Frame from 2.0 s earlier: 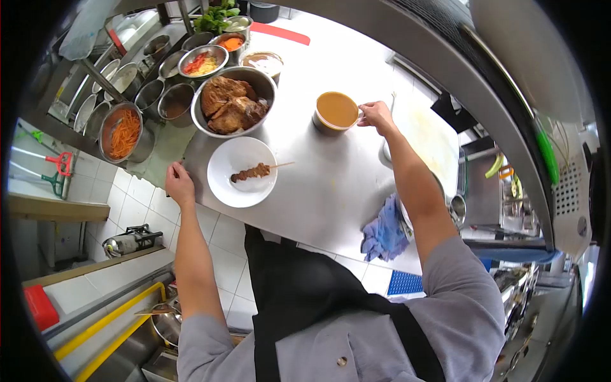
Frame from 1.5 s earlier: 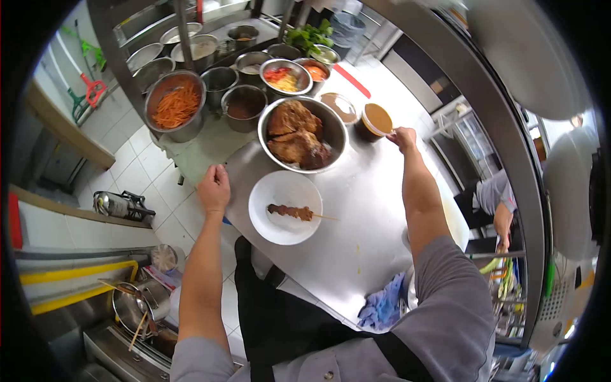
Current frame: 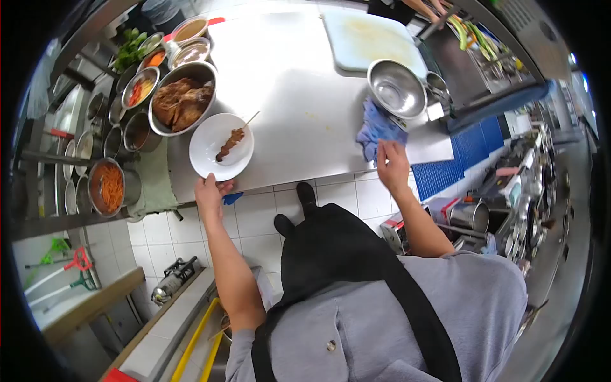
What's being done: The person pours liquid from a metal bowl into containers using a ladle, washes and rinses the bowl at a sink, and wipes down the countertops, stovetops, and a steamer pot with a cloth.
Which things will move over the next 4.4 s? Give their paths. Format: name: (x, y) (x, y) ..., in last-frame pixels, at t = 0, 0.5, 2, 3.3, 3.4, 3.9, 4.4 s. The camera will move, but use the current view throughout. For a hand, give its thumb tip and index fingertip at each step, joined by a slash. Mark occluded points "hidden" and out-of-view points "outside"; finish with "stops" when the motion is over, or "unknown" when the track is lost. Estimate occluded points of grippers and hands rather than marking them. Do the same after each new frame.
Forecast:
white bowl with a meat skewer: (221, 147) (200, 186) (179, 196) (183, 168) (183, 168) (183, 168) hidden
blue-purple cloth: (379, 132) (360, 132) (311, 59) (394, 159) (418, 156) (424, 163) (404, 169)
left hand: (210, 173)/(217, 174) (197, 216)/(199, 207) (180, 226)/(182, 219) (218, 237)/(223, 243) (234, 252)/(235, 259) (306, 231)/(300, 231) (357, 131)/(357, 118)
right hand: (376, 145)/(378, 139) (336, 134)/(358, 115) (298, 67)/(300, 52) (391, 173)/(388, 161) (417, 168)/(417, 155) (418, 169)/(423, 160) (385, 208)/(393, 191)

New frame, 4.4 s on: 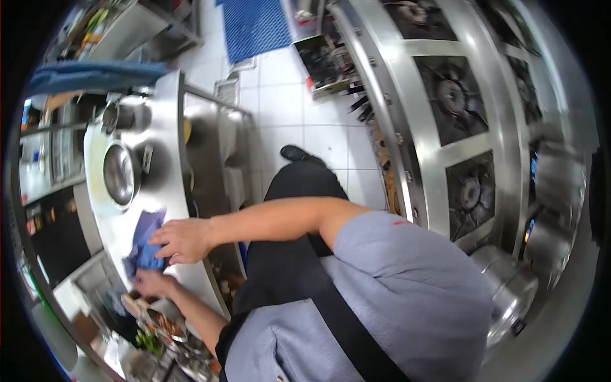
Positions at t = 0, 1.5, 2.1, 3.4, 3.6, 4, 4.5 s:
pale grey-blue cloth: hidden outside (359, 7) (470, 156) (493, 145) (502, 197) (475, 68)
left hand: (141, 267)/(135, 261) (262, 18)/(263, 11) outside/(335, 4) (295, 78)/(296, 78) (304, 79)/(302, 82) (272, 72)/(272, 79) (257, 71)/(259, 78)
right hand: (178, 263)/(163, 256) outside outside (465, 145)/(472, 144) (486, 139)/(492, 136) (496, 181)/(494, 185) (468, 49)/(472, 57)

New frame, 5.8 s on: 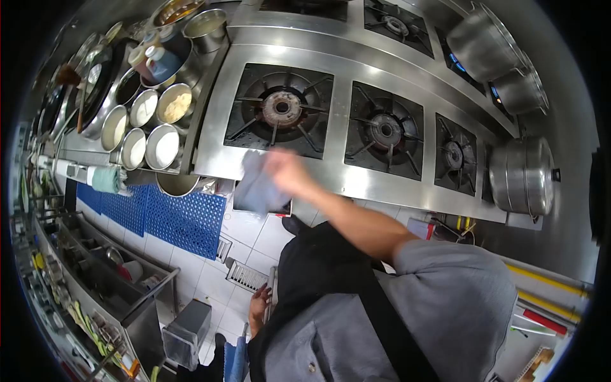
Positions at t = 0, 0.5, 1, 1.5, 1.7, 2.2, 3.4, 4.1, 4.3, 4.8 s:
pale grey-blue cloth: (260, 181) (341, 103) (347, 92) (421, 189) (364, 179) (208, 174) (253, 18) outside outside (250, 10)
left hand: (265, 288)/(265, 283) (260, 295)/(260, 290) (259, 283)/(258, 278) (257, 290)/(260, 287) (259, 294)/(261, 290) (268, 298)/(271, 292) (286, 267)/(289, 265) (281, 280)/(286, 276) (290, 274)/(292, 271) (285, 264)/(282, 258)
right hand: (271, 166)/(267, 165) (335, 116)/(339, 104) (333, 101)/(338, 85) (406, 196)/(413, 185) (351, 195)/(359, 174) (206, 191)/(199, 186) (236, 23)/(238, 13) outside outside (233, 17)/(241, 8)

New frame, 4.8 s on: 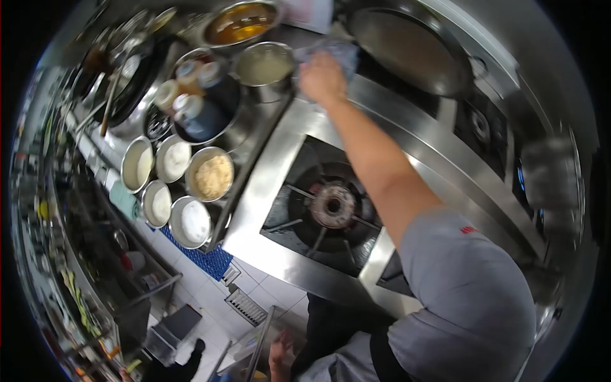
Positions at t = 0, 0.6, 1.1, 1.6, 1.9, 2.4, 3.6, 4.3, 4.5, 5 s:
pale grey-blue cloth: (328, 61) (518, 208) (527, 242) (469, 190) (370, 124) (408, 169) (471, 26) outside outside outside
left hand: (288, 337)/(287, 329) (302, 327)/(301, 320) (293, 334)/(293, 329) (282, 349)/(286, 344) (248, 361)/(255, 363) (246, 343)/(248, 344) (312, 113)/(314, 110) stops
right hand: (305, 65)/(318, 53) (513, 211)/(519, 205) (532, 235)/(532, 240) (480, 180)/(468, 195) (371, 99)/(371, 129) (421, 168)/(413, 156) (461, 18)/(468, 20) outside outside outside

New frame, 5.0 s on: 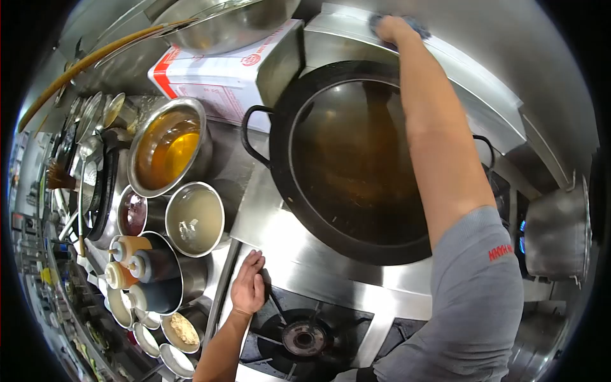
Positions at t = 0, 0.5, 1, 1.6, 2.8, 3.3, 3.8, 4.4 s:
pale grey-blue cloth: (399, 28) (375, 24) (348, 32) (534, 146) outside outside hidden (548, 337)
left hand: (259, 274)/(263, 260) (258, 272)/(264, 260) (261, 273)/(266, 261) (264, 275)/(264, 261) outside outside outside outside
right hand: (379, 29)/(383, 32) (374, 30)/(377, 32) (369, 42)/(362, 38) (539, 167)/(538, 154) outside outside unknown

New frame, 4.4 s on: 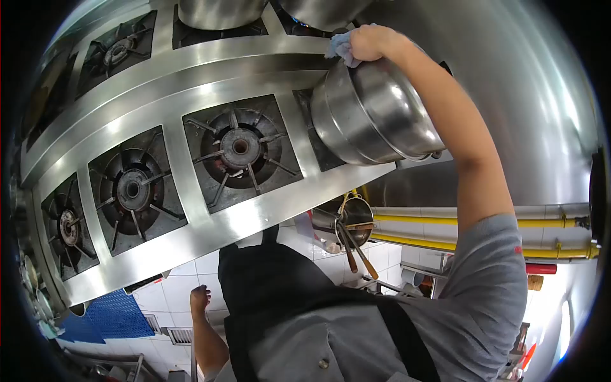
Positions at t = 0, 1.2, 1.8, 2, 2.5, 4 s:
pale grey-blue cloth: (344, 47) (372, 108) hidden hidden hidden (323, 78)
left hand: (203, 288)/(207, 289) (451, 157)/(438, 128) (468, 55)/(463, 56) (450, 54)/(452, 53) (455, 81)/(443, 77) (166, 218)/(179, 205)
right hand: (356, 54)/(362, 51) (395, 123)/(383, 115) (370, 78)/(369, 74) (359, 78)/(350, 69) (381, 123)/(378, 112) (319, 91)/(326, 78)

